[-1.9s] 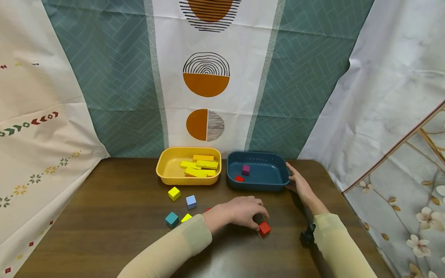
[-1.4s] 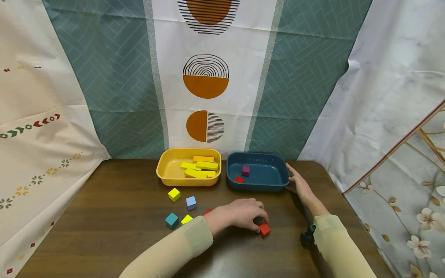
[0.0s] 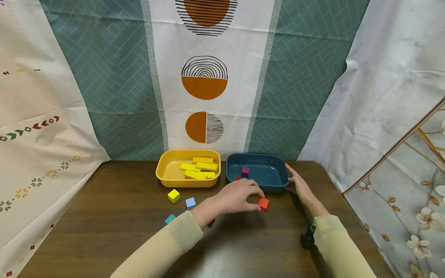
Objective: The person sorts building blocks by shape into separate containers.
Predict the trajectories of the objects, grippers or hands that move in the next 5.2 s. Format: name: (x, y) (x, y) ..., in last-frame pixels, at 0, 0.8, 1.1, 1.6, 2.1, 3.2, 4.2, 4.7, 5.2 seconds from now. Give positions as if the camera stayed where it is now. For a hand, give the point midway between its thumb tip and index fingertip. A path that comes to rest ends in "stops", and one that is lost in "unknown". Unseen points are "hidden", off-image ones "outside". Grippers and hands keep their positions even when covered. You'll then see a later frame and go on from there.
red cube: (264, 204) (259, 187) (255, 181) (245, 174) (239, 171) (256, 180) stops
left hand: (260, 205) (255, 188) (252, 182) (243, 176) (237, 173) (246, 171) (240, 170) (228, 172) (212, 175)

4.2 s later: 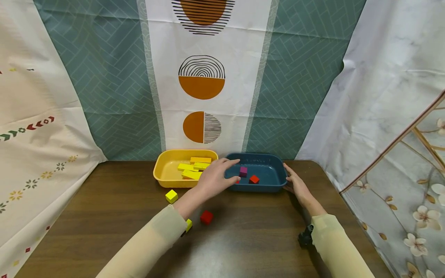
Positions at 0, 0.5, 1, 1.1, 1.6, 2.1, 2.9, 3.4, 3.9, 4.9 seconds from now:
yellow cube: (172, 196) (172, 196) (172, 196) (172, 196) (172, 196) (172, 196) (172, 196) (171, 196) (171, 196) (185, 191)
left hand: (238, 170) (226, 172) (210, 176) (206, 176) (181, 182) (166, 189) (166, 199) (166, 200) (166, 201) (179, 195)

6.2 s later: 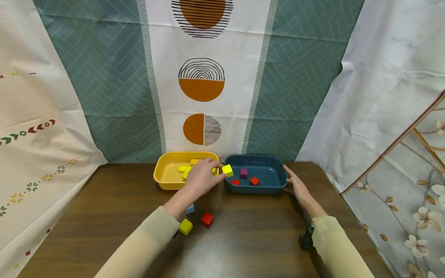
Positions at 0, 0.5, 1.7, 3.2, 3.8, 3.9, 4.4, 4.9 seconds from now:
yellow cube: (227, 171) (231, 168) (246, 179) stops
left hand: (222, 172) (226, 168) (223, 164) (193, 179) (184, 195) (182, 199) (179, 210) (166, 218)

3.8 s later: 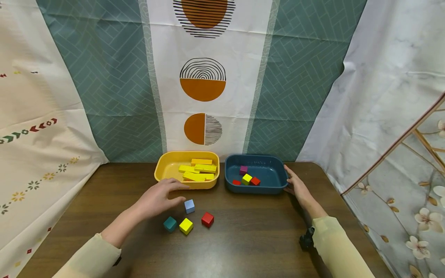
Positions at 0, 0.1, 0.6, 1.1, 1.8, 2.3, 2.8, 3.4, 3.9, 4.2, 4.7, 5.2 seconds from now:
teal cube: (170, 224) (170, 224) (170, 224) (170, 224) (170, 224) (170, 223) (176, 212) (198, 194) (219, 177) (227, 171) (234, 163) (238, 164)
left hand: (185, 195) (183, 198) (179, 209) (167, 218) (168, 225) (168, 224) (173, 215) (195, 197) (216, 180) (224, 172) (232, 165) (235, 165)

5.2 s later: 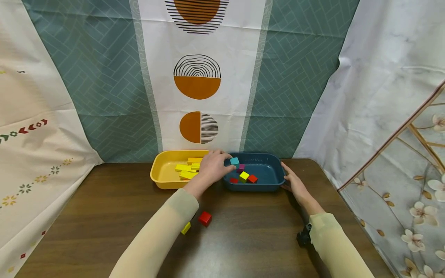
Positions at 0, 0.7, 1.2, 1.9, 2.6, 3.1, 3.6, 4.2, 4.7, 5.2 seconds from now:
left hand: (232, 163) (232, 162) (225, 160) (194, 172) (176, 194) (178, 204) (180, 205) stops

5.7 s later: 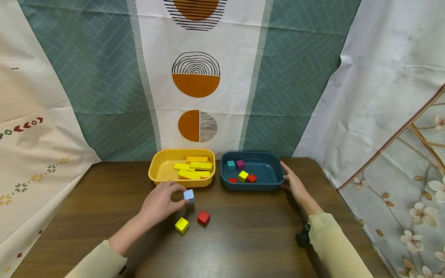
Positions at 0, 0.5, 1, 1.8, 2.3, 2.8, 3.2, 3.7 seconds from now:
light blue cube: (189, 196) (205, 180) (217, 170) (228, 165) (232, 165) (233, 169) (230, 171) (230, 171)
left hand: (183, 198) (199, 182) (212, 171) (225, 166) (228, 166) (230, 165) (228, 162) (227, 160)

